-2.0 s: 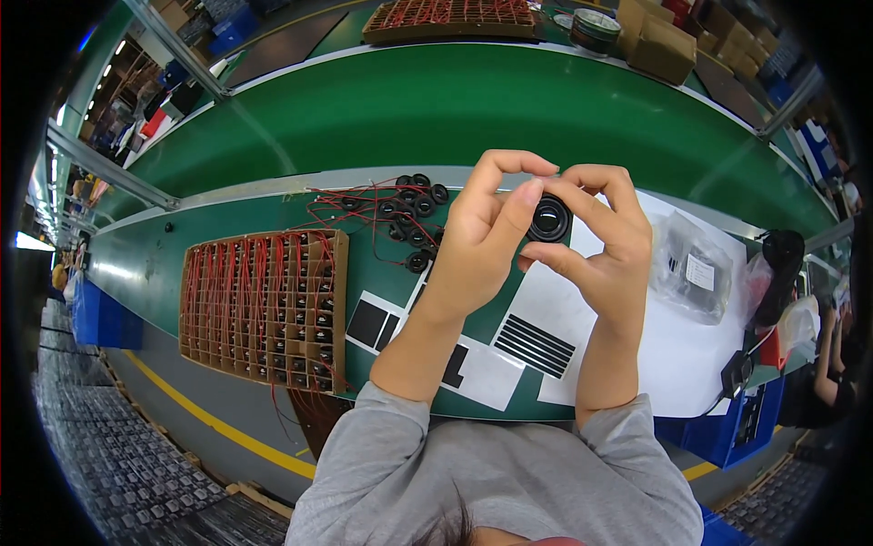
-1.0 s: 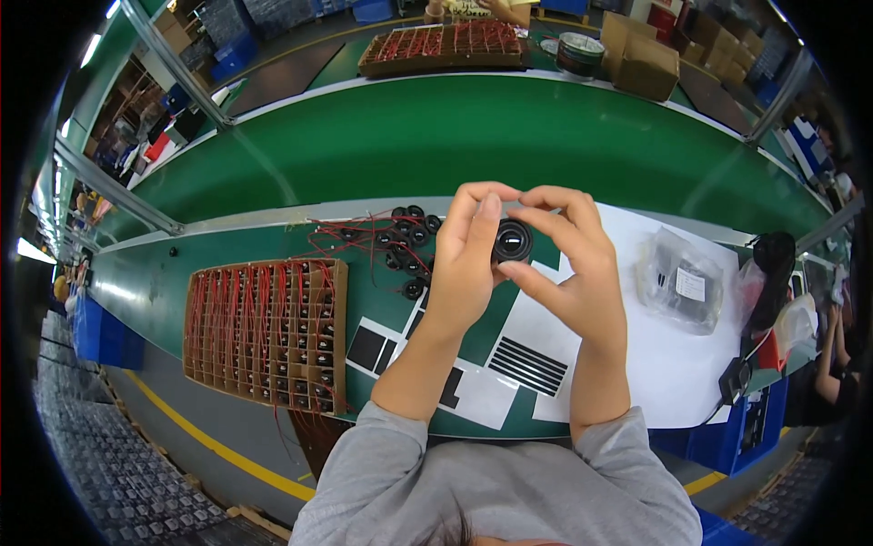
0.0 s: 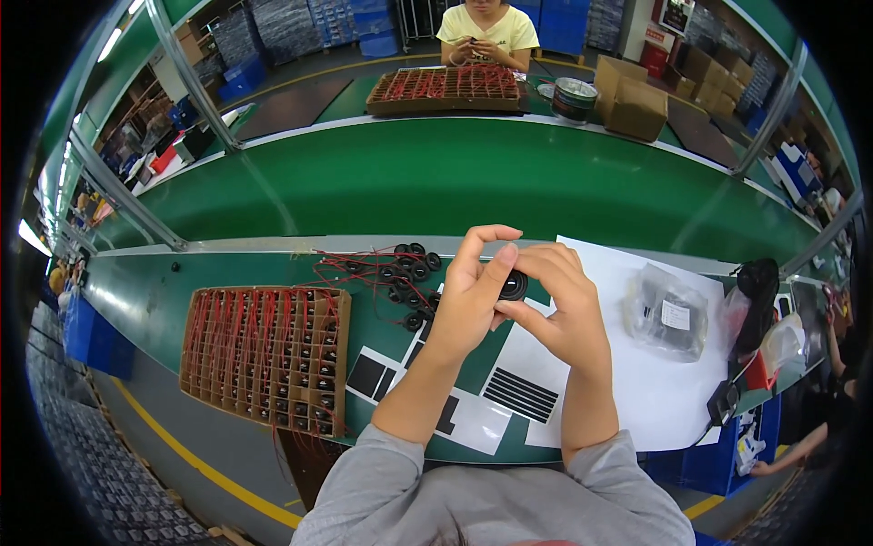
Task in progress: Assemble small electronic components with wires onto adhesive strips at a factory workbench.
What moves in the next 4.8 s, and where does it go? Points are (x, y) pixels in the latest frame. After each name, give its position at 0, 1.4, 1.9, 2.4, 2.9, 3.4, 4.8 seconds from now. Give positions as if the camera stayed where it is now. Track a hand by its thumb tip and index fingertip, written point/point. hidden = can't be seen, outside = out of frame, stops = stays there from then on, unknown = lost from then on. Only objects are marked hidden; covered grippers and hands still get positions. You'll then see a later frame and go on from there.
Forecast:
round black speaker with red wires: (511, 284) (516, 276) (528, 272) (543, 287) (536, 275) (530, 274) (543, 282)
left hand: (509, 244)/(517, 238) (523, 257)/(505, 239) (515, 266)/(499, 237) (552, 302)/(556, 248) (546, 293)/(547, 234) (530, 277)/(539, 234) (539, 293)/(548, 248)
right hand: (505, 307)/(514, 262) (510, 301)/(523, 263) (515, 292)/(531, 260) (551, 272)/(533, 269) (547, 274)/(529, 266) (530, 291)/(525, 265) (549, 284)/(535, 282)

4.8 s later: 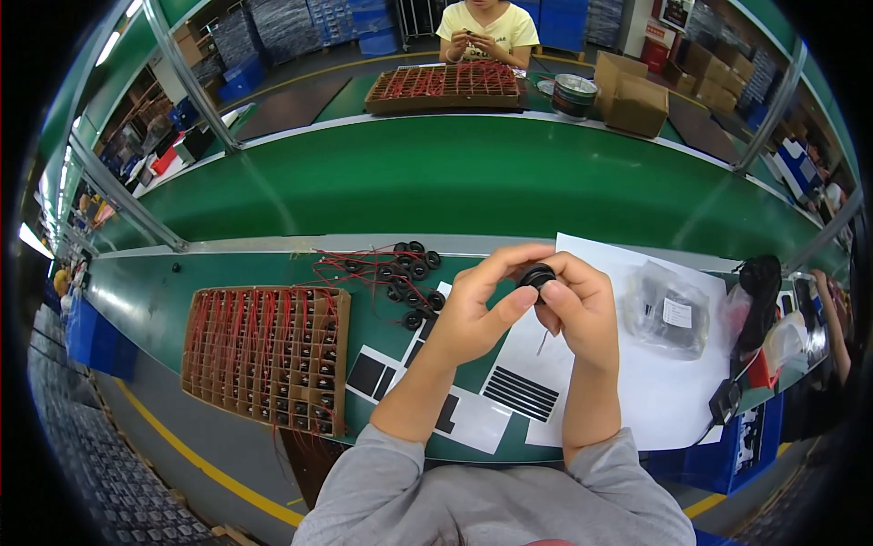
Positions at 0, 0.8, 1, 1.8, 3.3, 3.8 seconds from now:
left hand: (532, 292)/(541, 247) (545, 303)/(542, 256) (540, 292)/(533, 253) (546, 304)/(537, 258) (550, 329)/(548, 269) (548, 312)/(548, 253)
right hand: (542, 283)/(528, 281) (552, 267)/(521, 280) (538, 267)/(525, 274) (538, 277)/(529, 283) (558, 283)/(510, 295) (551, 283)/(519, 276)

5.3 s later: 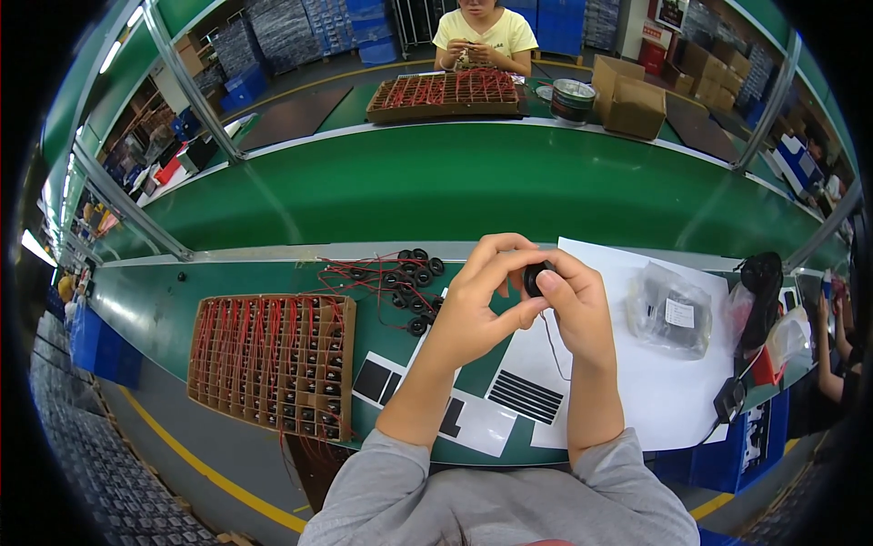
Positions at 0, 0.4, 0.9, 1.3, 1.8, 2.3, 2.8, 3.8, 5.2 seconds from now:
round black speaker with red wires: (537, 278) (538, 276) (536, 278) (536, 272) (498, 254) (421, 215) (243, 264) (417, 384) (415, 383)
left hand: (544, 306)/(543, 258) (541, 304)/(539, 253) (542, 302)/(543, 254) (541, 297)/(540, 249) (505, 272)/(491, 230) (406, 226)/(408, 180) (235, 277)/(243, 207) (400, 375)/(419, 371) (399, 376)/(419, 370)
right hand: (542, 273)/(521, 265) (540, 273)/(519, 260) (537, 274)/(521, 258) (534, 270)/(520, 253) (558, 275)/(556, 249) (577, 478)/(594, 482) outside (447, 392)/(449, 378) (440, 383)/(443, 372)

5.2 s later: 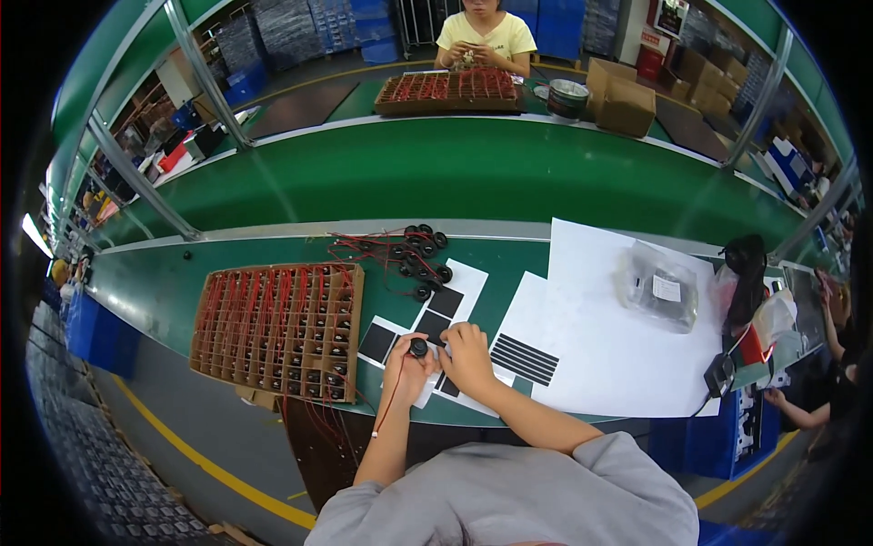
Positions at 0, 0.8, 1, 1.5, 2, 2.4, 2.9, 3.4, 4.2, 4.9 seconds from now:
round black speaker with red wires: (419, 348) (420, 348) (419, 348) (422, 343) (428, 341) (435, 346) (437, 347) (436, 348) (417, 364) (296, 360)
small black adhesive pad: hidden hidden (437, 348) (449, 333) (440, 340) hidden hidden hidden hidden hidden
left hand: (404, 341)/(422, 336) (404, 340)/(423, 336) (404, 340)/(420, 334) (410, 337)/(423, 330) (415, 337)/(426, 329) (426, 344)/(433, 333) (428, 346)/(435, 335) (427, 346)/(433, 334) (414, 371)/(418, 348) (301, 357)/(292, 350)
right hand: (442, 351)/(445, 339) (443, 351)/(444, 345) (443, 350)/(445, 346) (452, 335)/(455, 327) (447, 343)/(444, 339) stops

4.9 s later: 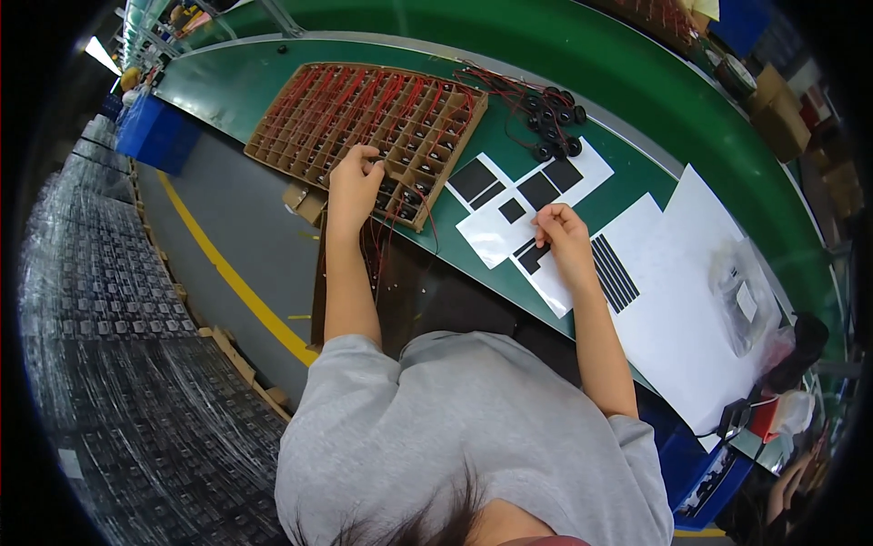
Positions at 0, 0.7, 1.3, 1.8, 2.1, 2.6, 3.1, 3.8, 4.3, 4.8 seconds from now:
left hand: (380, 163)/(372, 155) (379, 156)/(375, 153) (383, 143)/(377, 145) (370, 144)/(364, 145) (385, 159)/(380, 157) (387, 157)/(380, 158) (366, 146)/(358, 144) (378, 115)/(368, 127) (385, 91)/(380, 102) (381, 66)/(381, 75)
right hand: (542, 216)/(540, 216) (537, 221)/(534, 219) (533, 224)/(531, 223) stops

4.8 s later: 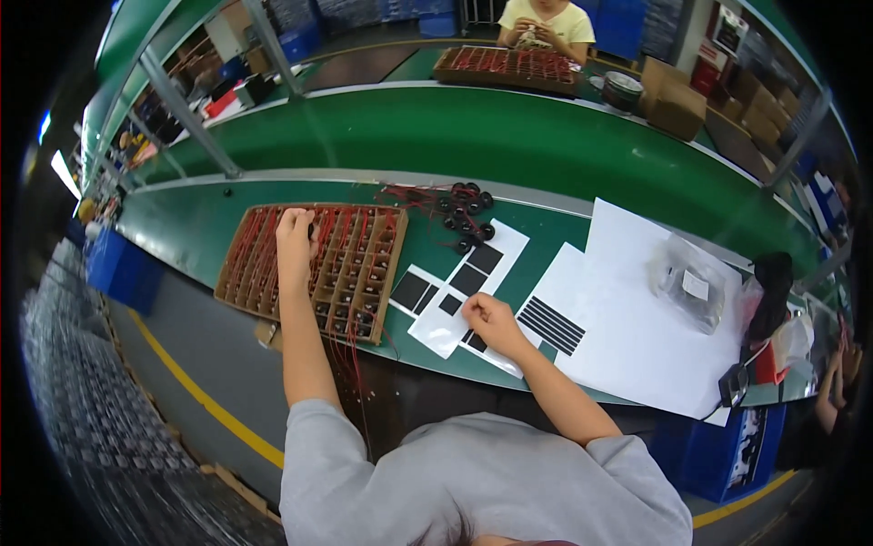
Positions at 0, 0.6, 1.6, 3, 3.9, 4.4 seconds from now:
round black speaker with red wires: (312, 232) hidden (439, 316) (527, 324) stops
left hand: (307, 210)/(310, 217) (341, 194)/(339, 197) (450, 318)/(452, 310) (537, 334)/(532, 322) stops
right hand: (465, 313)/(467, 313) (461, 317)/(462, 317) (512, 311)/(511, 304) unknown

